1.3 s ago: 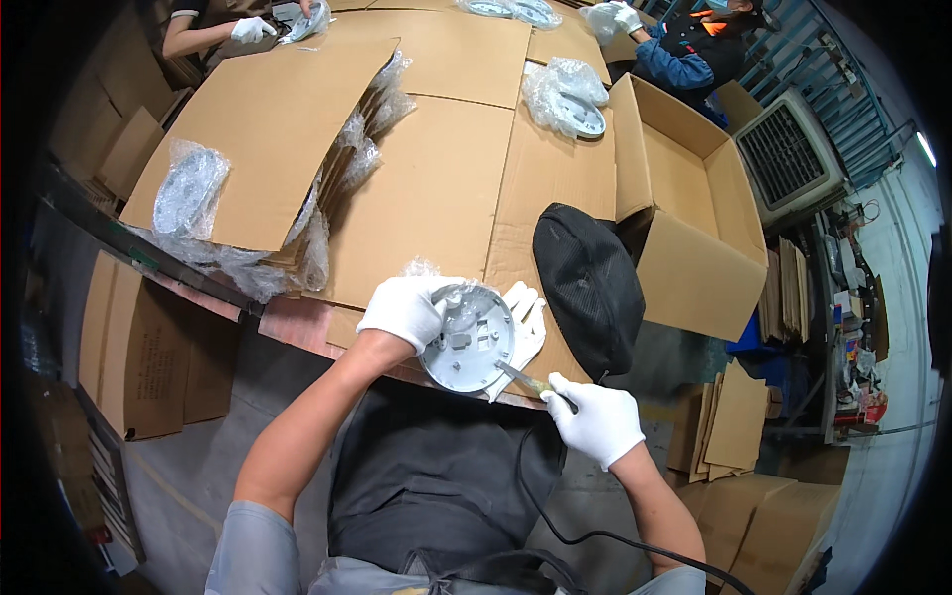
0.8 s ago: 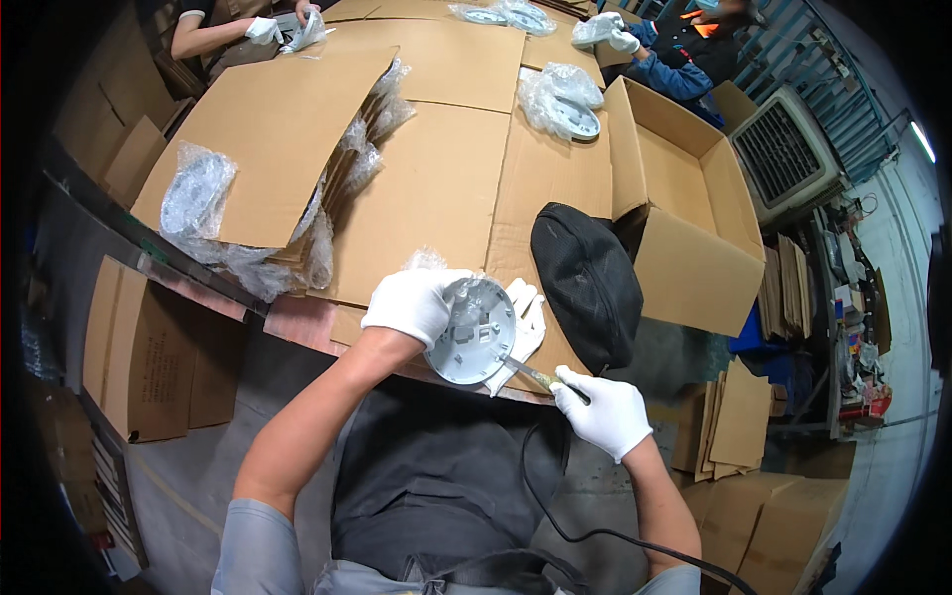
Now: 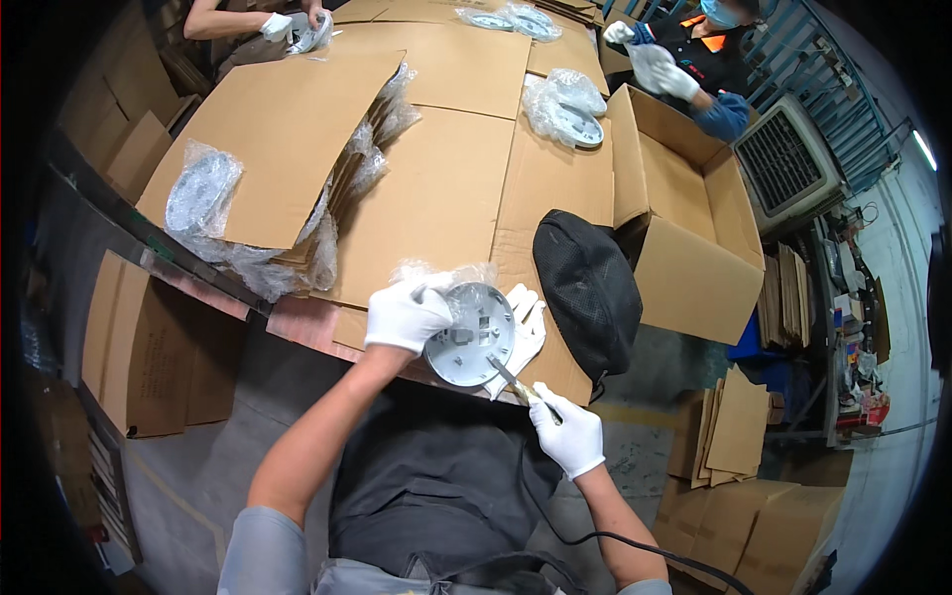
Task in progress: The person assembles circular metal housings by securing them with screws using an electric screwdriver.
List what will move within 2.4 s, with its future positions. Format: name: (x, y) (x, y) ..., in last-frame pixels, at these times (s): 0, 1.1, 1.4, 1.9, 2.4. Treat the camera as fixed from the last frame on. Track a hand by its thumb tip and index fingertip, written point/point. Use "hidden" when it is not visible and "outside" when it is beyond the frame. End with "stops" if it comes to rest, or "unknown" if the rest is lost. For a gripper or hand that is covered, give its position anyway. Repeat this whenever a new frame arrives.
slim metal hand tool with yellowish handle: (522, 391) (537, 376) (534, 376) (536, 378) (541, 368)
left hand: (437, 301)/(442, 286) (451, 302)/(466, 293) (441, 294)/(453, 286) (446, 286)/(453, 282) (458, 291)/(473, 287)
right hand: (534, 404)/(538, 387) (548, 383)/(552, 376) (550, 379)/(555, 379) (548, 387)/(552, 372) (552, 370)/(564, 377)

